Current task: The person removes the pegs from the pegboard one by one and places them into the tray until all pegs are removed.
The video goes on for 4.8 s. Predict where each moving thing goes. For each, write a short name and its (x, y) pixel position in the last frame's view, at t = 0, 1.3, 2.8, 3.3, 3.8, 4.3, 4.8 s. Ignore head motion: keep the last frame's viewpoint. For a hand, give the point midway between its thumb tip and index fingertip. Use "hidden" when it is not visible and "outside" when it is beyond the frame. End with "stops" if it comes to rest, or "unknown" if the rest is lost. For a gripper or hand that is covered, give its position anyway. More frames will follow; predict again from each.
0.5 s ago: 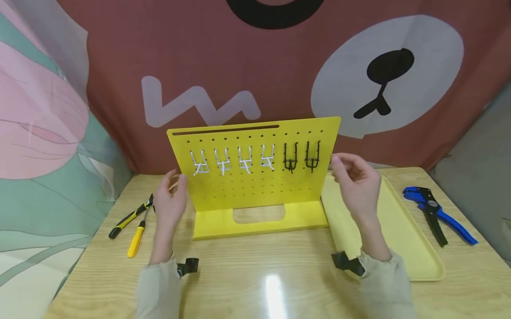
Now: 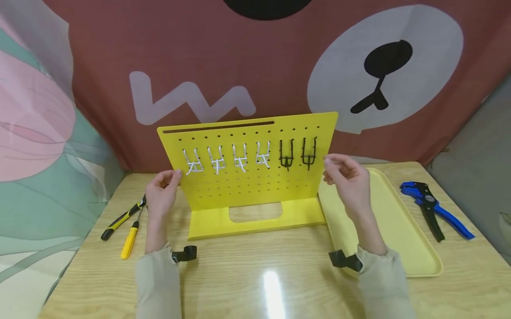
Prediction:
black wire peg hook: (308, 155) (310, 158) (340, 182) (335, 190) stops
right hand: (327, 160) (325, 160) (355, 168) (346, 177) (342, 180) (344, 176) (338, 165)

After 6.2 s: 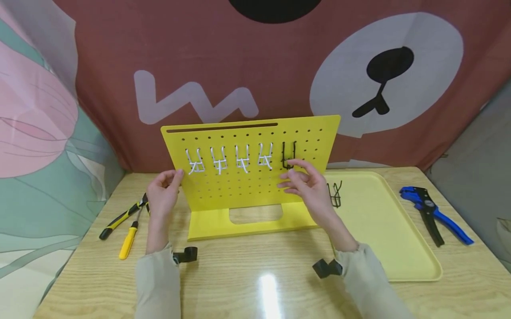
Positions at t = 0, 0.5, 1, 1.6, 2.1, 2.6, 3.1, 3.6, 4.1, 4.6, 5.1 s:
black wire peg hook: (289, 157) (289, 156) (289, 157) (288, 158) (295, 177) (320, 186) (346, 179) (359, 181) (351, 194) stops
right hand: (290, 167) (289, 170) (288, 171) (292, 172) (307, 176) (334, 180) (361, 171) (370, 171) (361, 182) stops

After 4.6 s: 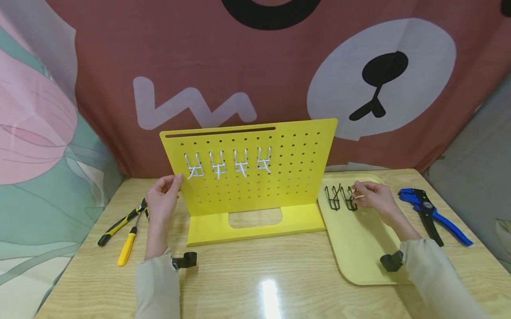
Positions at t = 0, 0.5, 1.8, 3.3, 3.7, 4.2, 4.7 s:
white wire peg hook: (263, 161) (263, 161) (263, 161) (264, 161) (264, 160) (267, 157) (273, 175)
right hand: (357, 186) (357, 185) (291, 186) (266, 170) (266, 170) (269, 169) (284, 174)

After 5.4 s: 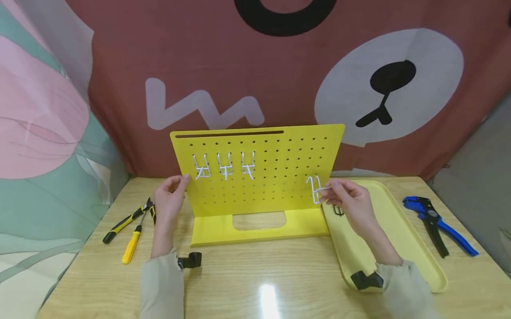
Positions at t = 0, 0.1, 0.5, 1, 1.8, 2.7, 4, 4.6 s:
white wire peg hook: (315, 191) (324, 188) (363, 175) (379, 183) (373, 205) stops
right hand: (330, 185) (340, 183) (378, 172) (392, 176) (381, 195) (384, 183) (271, 174) (250, 174)

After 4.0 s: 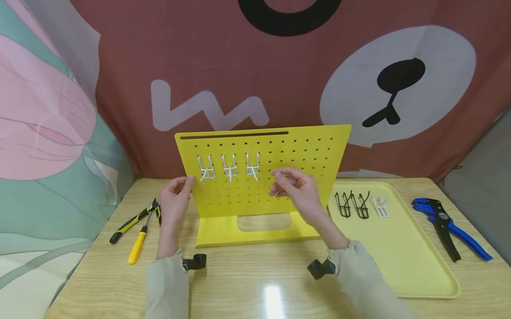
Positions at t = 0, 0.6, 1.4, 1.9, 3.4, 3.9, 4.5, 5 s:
white wire peg hook: (252, 167) (252, 167) (252, 165) (251, 165) (276, 204) (298, 221) (346, 234) (350, 238)
right hand: (276, 175) (255, 175) (252, 178) (252, 180) (287, 199) (311, 213) (356, 224) (361, 227)

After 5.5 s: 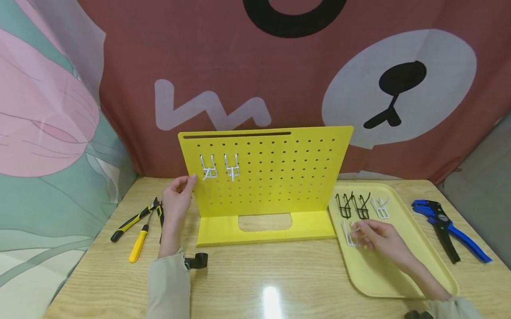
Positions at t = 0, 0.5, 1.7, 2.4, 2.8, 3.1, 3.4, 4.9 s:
white wire peg hook: (232, 168) (232, 168) (232, 168) (232, 168) (232, 168) (231, 165) (232, 164) (253, 189)
right hand: (359, 226) (354, 224) (262, 205) (240, 183) (232, 179) (227, 179) (227, 179) (258, 190)

